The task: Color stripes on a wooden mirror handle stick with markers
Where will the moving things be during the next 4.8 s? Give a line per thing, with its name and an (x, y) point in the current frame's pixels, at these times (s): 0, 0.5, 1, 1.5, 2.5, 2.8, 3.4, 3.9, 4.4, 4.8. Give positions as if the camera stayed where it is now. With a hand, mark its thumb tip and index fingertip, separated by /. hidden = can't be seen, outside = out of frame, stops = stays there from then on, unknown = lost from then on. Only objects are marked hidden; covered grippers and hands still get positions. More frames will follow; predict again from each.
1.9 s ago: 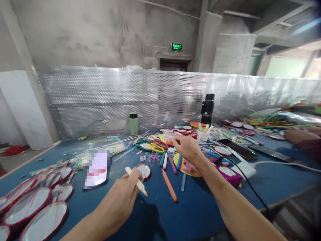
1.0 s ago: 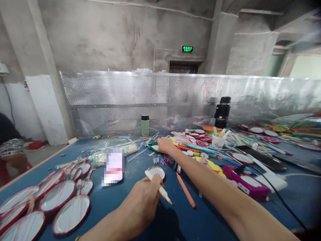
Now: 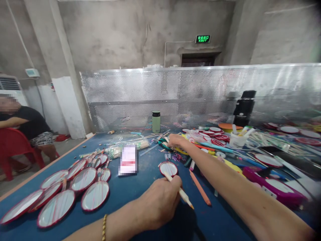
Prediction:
cream marker: (179, 190) (171, 177) (173, 175) (173, 180) (173, 182) (173, 182) (176, 186) (178, 190) stops
wooden handle stick: hidden (181, 158) (183, 169) (176, 176) (176, 176) (175, 175) (179, 180) (182, 185) stops
orange marker: (200, 187) (200, 187) (200, 187) (200, 189) (199, 192) (207, 191) (229, 183) (226, 191) stops
left hand: (177, 191)/(179, 195) (173, 174)/(175, 183) (177, 174)/(177, 183) (177, 179)/(177, 186) (175, 180)/(174, 189) (177, 180)/(175, 189) (182, 183)/(181, 191) (186, 185)/(185, 196) (183, 189)/(185, 199) (183, 189)/(184, 199)
right hand: (166, 144)/(168, 141) (175, 166)/(180, 174) (179, 176)/(184, 183) (172, 184)/(178, 193) (195, 190)/(198, 192) (202, 185)/(198, 186) (210, 174)/(203, 169) (205, 179)/(200, 173) stops

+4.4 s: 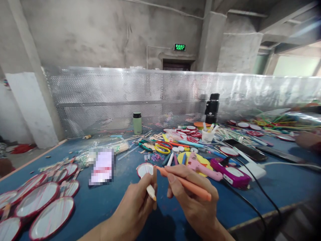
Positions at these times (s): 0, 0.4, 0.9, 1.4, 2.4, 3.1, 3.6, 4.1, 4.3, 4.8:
cream marker: (150, 191) (150, 191) (150, 191) (150, 191) (149, 187) (151, 207) (152, 205) (151, 197) (150, 195) (155, 180)
wooden handle stick: (155, 185) (154, 185) (155, 185) (154, 185) (154, 186) (160, 195) (158, 190) (158, 187) (156, 186) (160, 180)
orange marker: (184, 183) (184, 183) (183, 183) (183, 183) (177, 184) (137, 159) (126, 167) stops
purple marker: (176, 163) (176, 163) (176, 163) (176, 163) (176, 163) (176, 163) (176, 163) (176, 163) (178, 166) (198, 150)
left hand: (155, 188)/(156, 198) (155, 187)/(155, 198) (154, 188)/(155, 198) (155, 188)/(155, 199) (158, 182)/(154, 198) (153, 202)/(157, 213) (150, 199)/(151, 212) (157, 196)/(153, 207) (155, 190)/(151, 201) (164, 175)/(162, 187)
right hand: (170, 175)/(165, 170) (171, 175)/(164, 169) (170, 175)/(163, 171) (170, 175)/(163, 171) (166, 176)/(159, 172) (139, 157)/(134, 160) (144, 142)/(147, 144) (175, 156)/(179, 160) (174, 163)/(177, 168) (183, 147)/(179, 151)

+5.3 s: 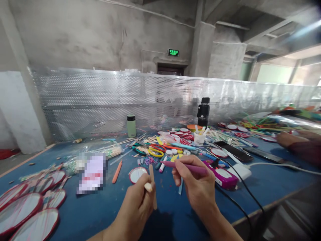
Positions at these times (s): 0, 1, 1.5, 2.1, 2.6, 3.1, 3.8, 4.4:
cream marker: (148, 187) (148, 198) stops
wooden handle stick: (153, 187) (152, 193) stops
purple marker: (186, 168) (180, 184) stops
left hand: (153, 180)/(152, 194) (155, 192)/(154, 205) (155, 193)/(154, 206) (156, 195)/(155, 207) (156, 193)/(155, 206) stops
right hand: (177, 162)/(176, 165) (171, 177)/(166, 177) (169, 179)/(164, 179) (169, 179)/(164, 179) (170, 179)/(165, 179) stops

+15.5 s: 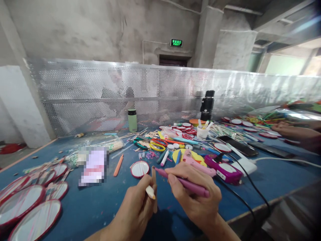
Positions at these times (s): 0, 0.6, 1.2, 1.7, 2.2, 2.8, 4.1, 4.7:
cream marker: (150, 191) (150, 192) (150, 191) (145, 186) (147, 186) stops
wooden handle stick: (154, 188) (155, 188) (155, 187) (150, 183) stops
purple marker: (182, 182) (182, 182) (182, 181) (182, 171) (179, 180) (176, 180) stops
left hand: (157, 187)/(156, 201) (158, 186)/(156, 201) (160, 186)/(156, 201) (154, 179)/(150, 194) (155, 180)/(152, 193) (156, 181)/(153, 196) stops
right hand: (172, 175)/(166, 176) (172, 176)/(167, 177) (172, 175)/(165, 175) (172, 164)/(166, 166) (169, 172)/(163, 174) (166, 172)/(160, 174) stops

